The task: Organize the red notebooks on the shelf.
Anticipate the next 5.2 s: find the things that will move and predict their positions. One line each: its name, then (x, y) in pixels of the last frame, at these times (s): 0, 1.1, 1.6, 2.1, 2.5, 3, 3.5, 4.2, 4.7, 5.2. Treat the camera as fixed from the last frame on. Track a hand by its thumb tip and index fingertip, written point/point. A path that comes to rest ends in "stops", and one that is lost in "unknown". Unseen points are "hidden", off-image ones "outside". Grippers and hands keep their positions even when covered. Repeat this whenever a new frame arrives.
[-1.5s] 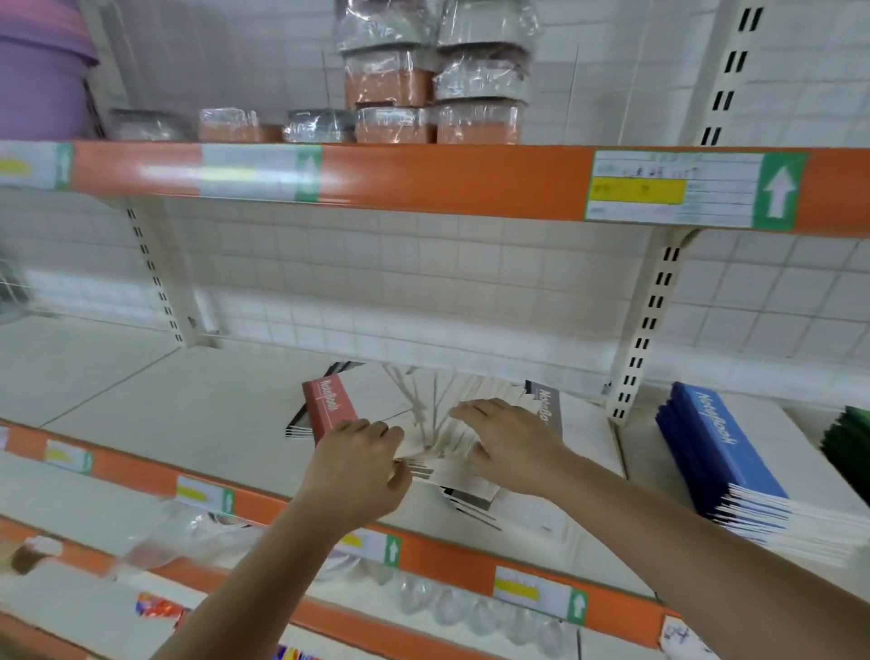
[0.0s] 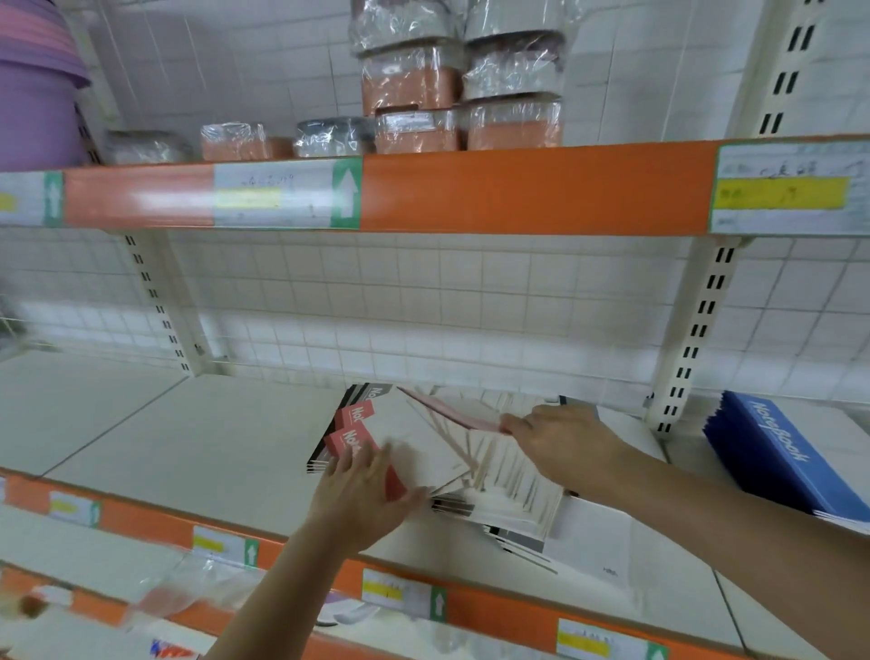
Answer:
red and white notebook: (462, 411) (853, 473) outside outside outside outside hidden hidden hidden hidden
red and white notebook: (408, 444) (656, 449) outside outside outside outside outside outside stops
left hand: (429, 487)/(386, 439) (632, 486)/(667, 459) outside outside outside outside outside outside (605, 549)/(579, 523) (400, 505)/(392, 435)
right hand: (558, 459)/(527, 433) outside outside outside outside outside outside outside (847, 540)/(822, 485) (635, 519)/(613, 477)

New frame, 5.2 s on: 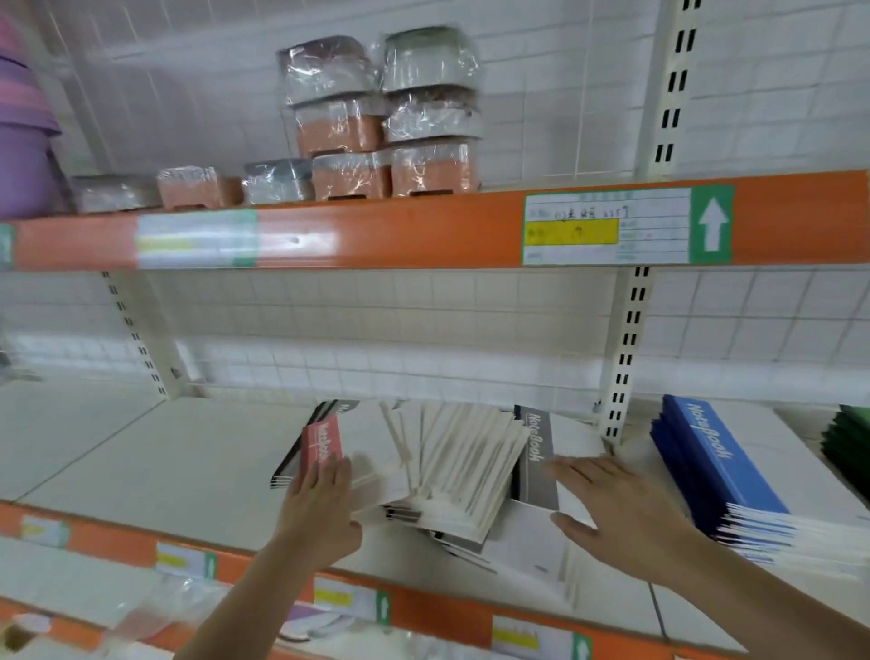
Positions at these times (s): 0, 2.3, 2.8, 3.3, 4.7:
red and white notebook: (353, 449) (588, 468) outside outside hidden
right hand: (554, 517)/(542, 479) (660, 499)/(623, 468) outside outside outside

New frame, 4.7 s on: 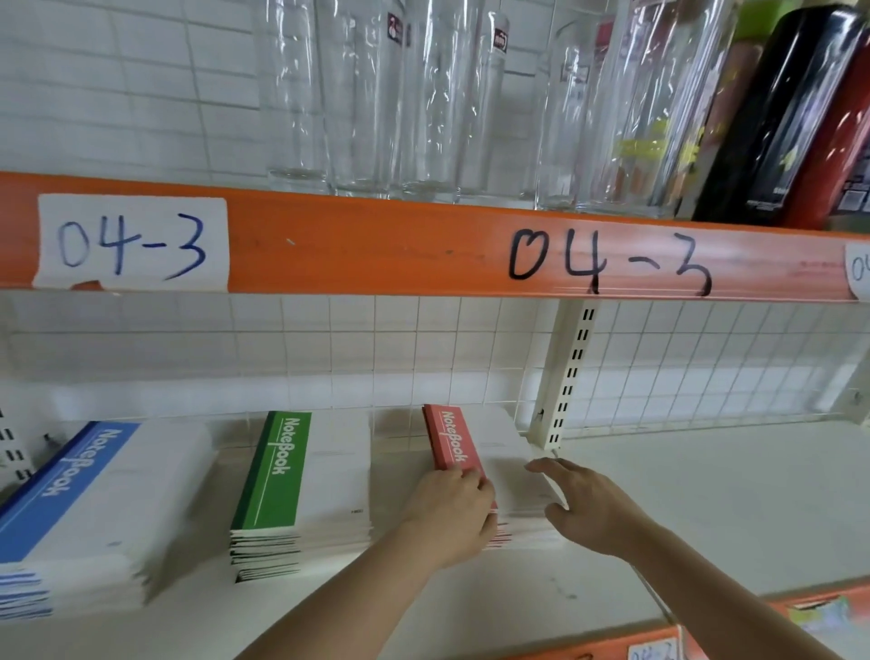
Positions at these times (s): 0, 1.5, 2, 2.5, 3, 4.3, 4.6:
red and white notebook: (483, 453) hidden hidden hidden hidden (459, 456) (459, 456)
red and white notebook: outside outside outside outside outside outside (134, 513)
left hand: (497, 509)/(478, 492) outside outside outside outside unknown
right hand: (547, 500)/(523, 459) outside outside outside outside outside unknown

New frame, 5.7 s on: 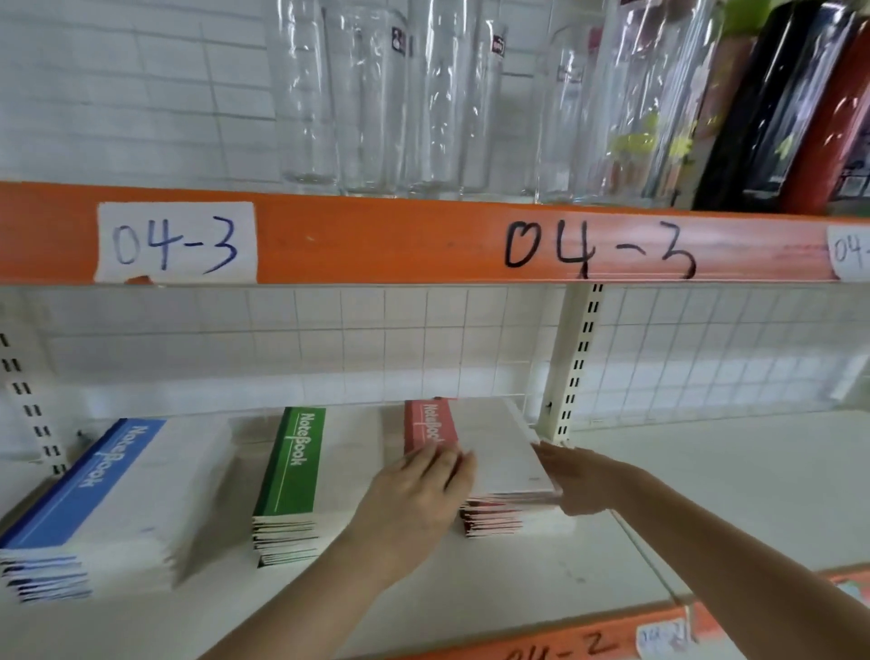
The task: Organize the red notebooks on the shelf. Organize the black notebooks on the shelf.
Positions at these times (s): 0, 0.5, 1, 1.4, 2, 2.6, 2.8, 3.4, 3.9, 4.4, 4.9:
red and white notebook: (478, 446) (509, 445) (506, 450) (517, 450) (510, 453) (517, 449) (517, 447) (513, 448) (507, 438) stops
left hand: (437, 487)/(466, 455) (514, 479)/(509, 454) (476, 431)/(468, 442) (497, 442)/(493, 452) (479, 436)/(481, 454) (496, 423)/(498, 446) (501, 445)/(497, 461) (508, 447)/(495, 460) (452, 468)/(449, 449) (222, 548)/(251, 505) outside
right hand: (561, 485)/(511, 438) (607, 469)/(573, 458) (517, 417)/(531, 439) (536, 439)/(537, 456) (529, 427)/(530, 453) (540, 419)/(534, 451) (538, 429)/(542, 457) (542, 434)/(553, 450) (505, 444)/(504, 410) (334, 527)/(330, 455) (3, 648)/(7, 545)

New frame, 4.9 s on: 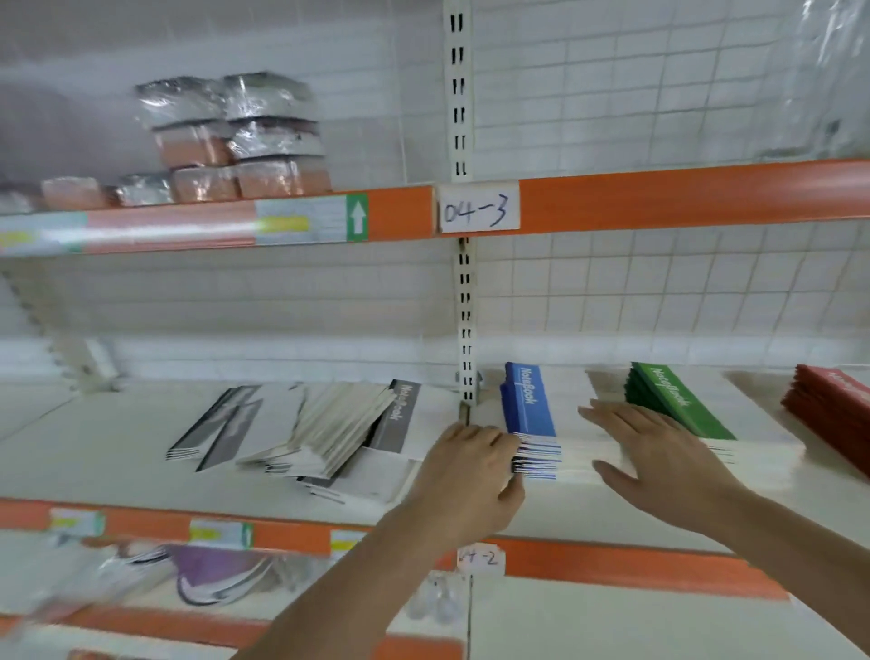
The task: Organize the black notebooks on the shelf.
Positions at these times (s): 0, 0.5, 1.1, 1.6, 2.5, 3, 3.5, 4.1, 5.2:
black and white notebook: (412, 419) (412, 419) (412, 419) (415, 421) (422, 427) (448, 407) (610, 444) outside outside
black and white notebook: (253, 429) (253, 429) (253, 429) (258, 423) (292, 407) (366, 411) (487, 418) (686, 458) outside
left hand: (516, 475)/(507, 465) (358, 494)/(362, 481) (275, 471)/(280, 454) (239, 482)/(250, 420) (244, 453)/(270, 427) unknown
right hand: (603, 485)/(586, 422) (461, 464)/(445, 414) (404, 445)/(394, 403) (418, 460)/(403, 408) (445, 451)/(421, 422) (490, 450)/(468, 422) (719, 505)/(654, 458) outside outside

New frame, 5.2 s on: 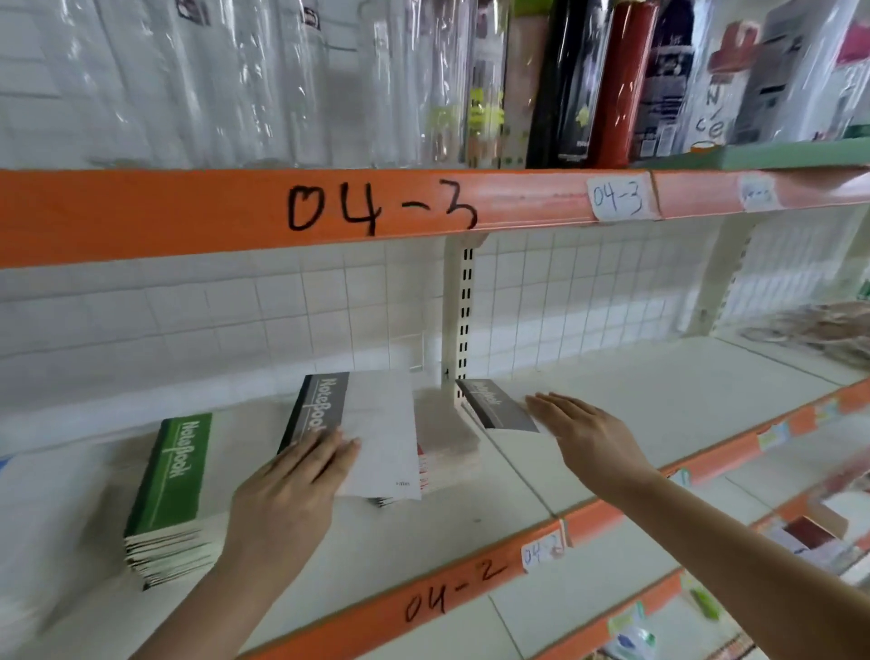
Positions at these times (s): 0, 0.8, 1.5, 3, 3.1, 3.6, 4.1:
black and white notebook: (514, 406) (545, 401) (576, 432) hidden hidden hidden hidden
black and white notebook: (353, 433) (542, 416) (565, 396) (560, 420) (560, 420) hidden hidden
left hand: (312, 468)/(348, 444) (506, 466)/(510, 441) (560, 471)/(560, 444) (294, 644)/(288, 619) outside outside outside
right hand: (568, 427)/(531, 408) (581, 410)/(543, 394) (611, 404)/(577, 390) (455, 485)/(434, 434) (425, 512)/(406, 456) (165, 658)/(146, 581) outside

